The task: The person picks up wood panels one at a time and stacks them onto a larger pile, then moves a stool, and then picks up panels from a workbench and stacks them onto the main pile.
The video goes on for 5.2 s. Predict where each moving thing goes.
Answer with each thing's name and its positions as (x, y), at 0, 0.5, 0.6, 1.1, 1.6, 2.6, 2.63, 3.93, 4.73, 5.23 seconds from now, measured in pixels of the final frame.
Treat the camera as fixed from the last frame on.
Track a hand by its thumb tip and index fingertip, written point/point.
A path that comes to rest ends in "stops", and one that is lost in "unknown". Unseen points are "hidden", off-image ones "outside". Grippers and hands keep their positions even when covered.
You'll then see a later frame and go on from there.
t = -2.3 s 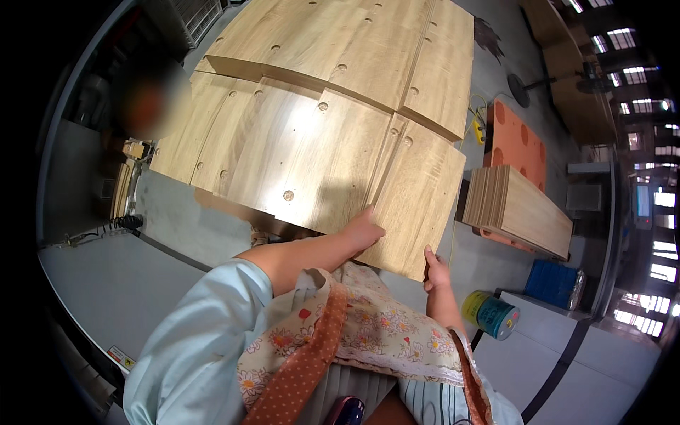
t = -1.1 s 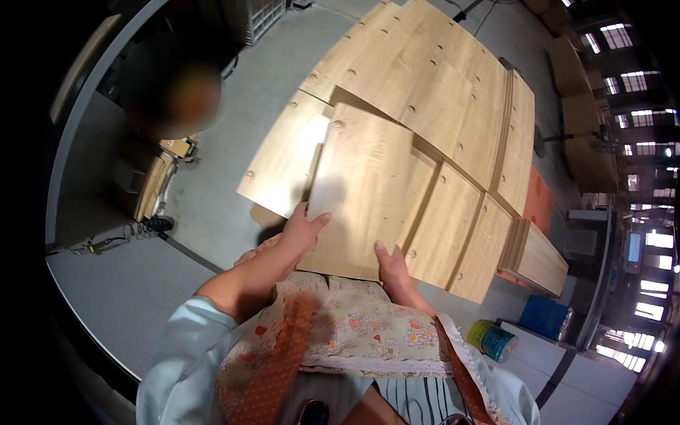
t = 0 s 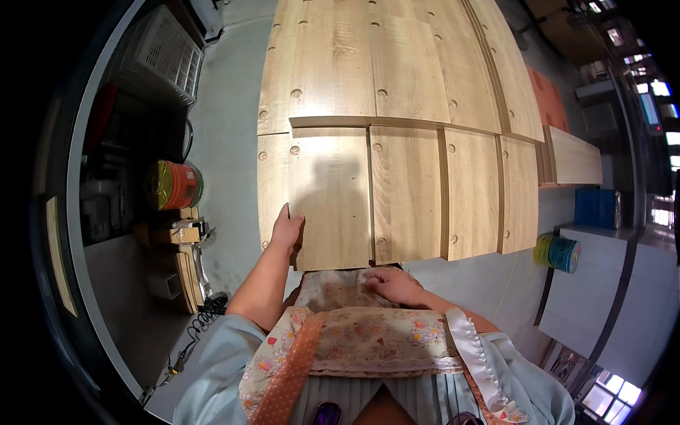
small stack of drilled wood panels: (512, 83) (512, 83) (512, 83) (512, 83) (517, 98) (519, 129) (519, 130) (389, 206) (390, 188) (391, 188)
left hand: (297, 216)/(293, 207) (311, 214)/(302, 204) (313, 215)/(298, 203) (353, 201)/(336, 180) (496, 131)/(482, 119) (506, 160)/(489, 155) (508, 163)/(493, 158) (352, 241)/(351, 245) (375, 229)/(370, 227) (381, 226)/(372, 221)
right hand: (370, 284)/(374, 283) (384, 279)/(381, 276) (388, 278)/(385, 273) (503, 183)/(502, 178) (530, 135)/(526, 132) (535, 161)/(527, 158) (534, 160)/(525, 157) (415, 261)/(410, 243) (410, 261)/(398, 259) (405, 274)/(398, 279)

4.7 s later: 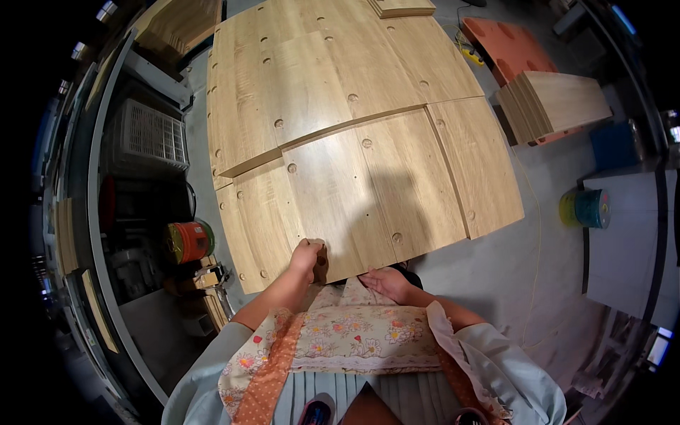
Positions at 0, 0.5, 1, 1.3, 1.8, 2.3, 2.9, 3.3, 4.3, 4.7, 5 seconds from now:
small stack of drilled wood panels: (404, 5) (404, 5) (404, 5) (404, 5) (404, 5) (404, 5) outside outside (498, 42) (542, 137) (553, 254)
left hand: (321, 245)/(320, 244) (329, 240)/(322, 237) (344, 246)/(324, 235) (461, 237)/(456, 212) (475, 198)/(458, 182) (477, 126)/(454, 120) (367, 23)/(352, 30) (374, 21)/(364, 26) (523, 60)/(511, 72) (566, 172)/(551, 184) (556, 274)/(543, 282)
right hand: (370, 268)/(361, 268) (368, 282)/(367, 287) (469, 255)/(459, 252) (538, 228)/(532, 228) (558, 225)/(554, 227) (575, 187)/(573, 187) (485, 56)/(478, 58) (412, 9)/(411, 18) (526, 47)/(512, 51) (553, 126)/(534, 128) (558, 218)/(535, 222)

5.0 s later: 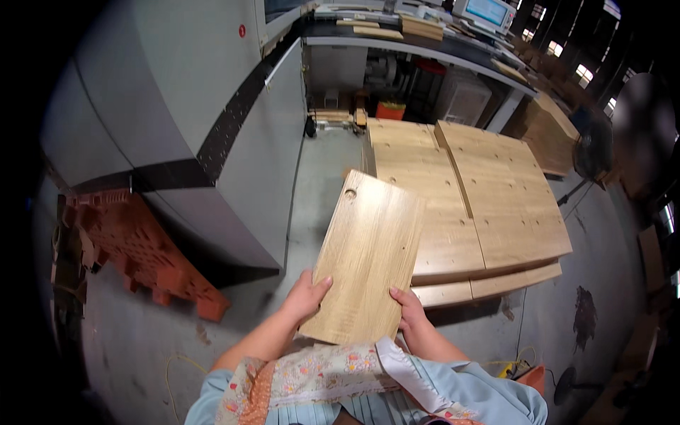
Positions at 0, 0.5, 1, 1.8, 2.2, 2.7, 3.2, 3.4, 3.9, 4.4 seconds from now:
small stack of drilled wood panels: (367, 257) (356, 157) (389, 121) (408, 138) (408, 138) (408, 140) stops
left hand: (329, 280)/(319, 278) (323, 167)/(317, 174) (368, 119)/(360, 125) (390, 137)/(386, 139) (394, 137)/(389, 141) (396, 138)/(391, 142) (370, 113)/(368, 119) (350, 94)/(348, 98) (353, 80)/(353, 85) (375, 83)/(373, 87)
right hand: (392, 289)/(387, 277) (363, 188)/(361, 188) (373, 144)/(378, 147) (351, 146)/(350, 152) (356, 139)/(359, 149) (356, 140)/(362, 147) (365, 114)/(367, 120) (364, 131)/(375, 137) (402, 139)/(410, 146) (411, 140)/(418, 146)

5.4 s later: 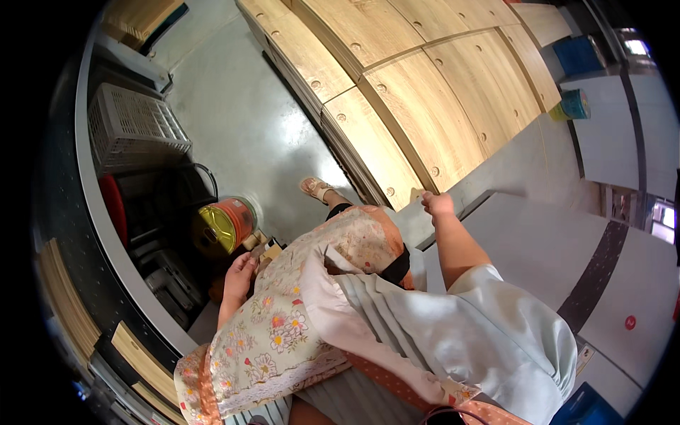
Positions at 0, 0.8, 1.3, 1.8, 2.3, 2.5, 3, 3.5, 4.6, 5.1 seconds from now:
wood panel with round hole: (174, 415) (174, 415) (174, 415) (174, 415) (174, 407) (175, 403) (177, 369) (217, 364) stops
plain wood panel: hidden hidden (61, 315) (61, 315) (61, 315) (61, 315) (61, 315) (61, 316) (136, 389) (162, 405)
left hand: (253, 262)/(254, 255) (246, 268)/(244, 259) (237, 328)/(226, 311) outside outside outside (220, 422)/outside (183, 392)/(182, 402) (199, 421)/(187, 410) outside
right hand: (424, 191)/(427, 196) (418, 205)/(424, 213) (201, 156)/(204, 157) (138, 357)/(127, 354) (152, 382)/(149, 385) (151, 382)/(151, 383) (137, 357)/(135, 360) (81, 343)/(79, 344) (79, 322)/(69, 316) (96, 361)/(94, 361)

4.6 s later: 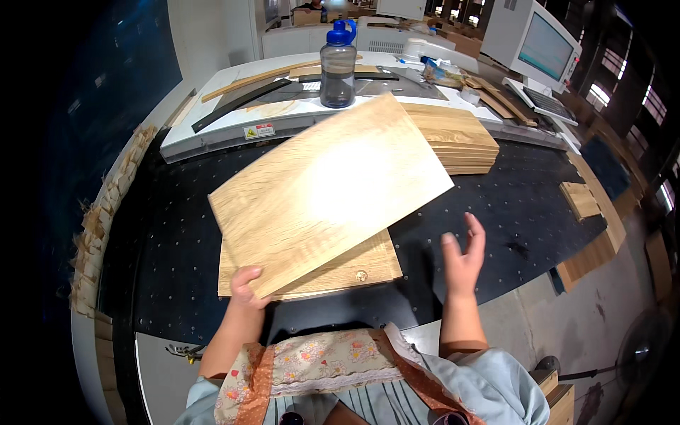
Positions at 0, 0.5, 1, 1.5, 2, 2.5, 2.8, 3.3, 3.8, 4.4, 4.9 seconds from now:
plain wood panel: (329, 197) (302, 247) (302, 251) (293, 238) (307, 257) (301, 216) (318, 214) (288, 235) (267, 210) (274, 202) (248, 197)
left hand: (257, 270)/(269, 243) (221, 317)/(225, 280) (214, 315)/(224, 283) (186, 286)/(214, 267) (186, 273)/(203, 252) (150, 251)/(193, 237) (161, 242)/(206, 237) (129, 238)/(158, 219) (258, 303)/(268, 288) (285, 294)/(293, 279) (237, 285)/(246, 270)
right hand: (450, 236)/(461, 216) (417, 249)/(411, 216) (421, 258)/(417, 222) (424, 251)/(418, 221) (447, 254)/(428, 218) (441, 210)/(439, 223) (436, 220)/(417, 204) (395, 218)/(375, 205) (377, 197)/(361, 190) (394, 202)/(369, 192) (320, 247)/(316, 219)

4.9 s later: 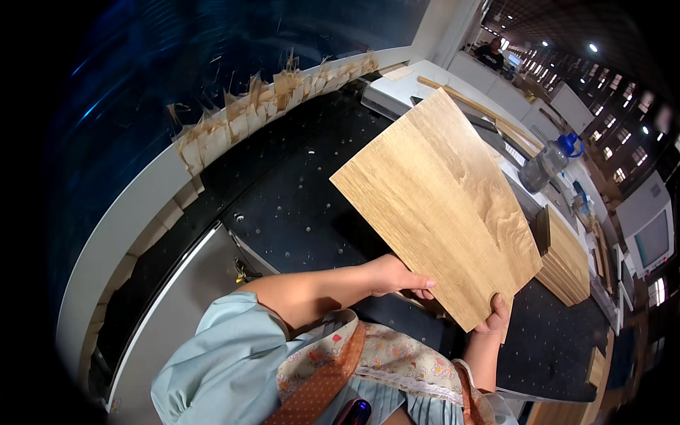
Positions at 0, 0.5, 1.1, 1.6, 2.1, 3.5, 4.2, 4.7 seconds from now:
plain wood panel: (446, 207) (436, 205) (370, 205) (429, 158) (391, 155) (374, 128) (376, 131) (378, 134)
left hand: (431, 283)/(439, 274) (409, 301)/(428, 282) (395, 164)/(420, 177) (392, 163)/(396, 164) (370, 152)/(367, 156) (411, 172)/(416, 159) unknown
right hand: (499, 296)/(493, 269) (489, 307)/(487, 276) (481, 300)/(454, 277) (530, 308)/(516, 271) (514, 365)/(515, 345) (476, 363)/(488, 360) (472, 358)/(488, 356) (472, 355)/(488, 354)

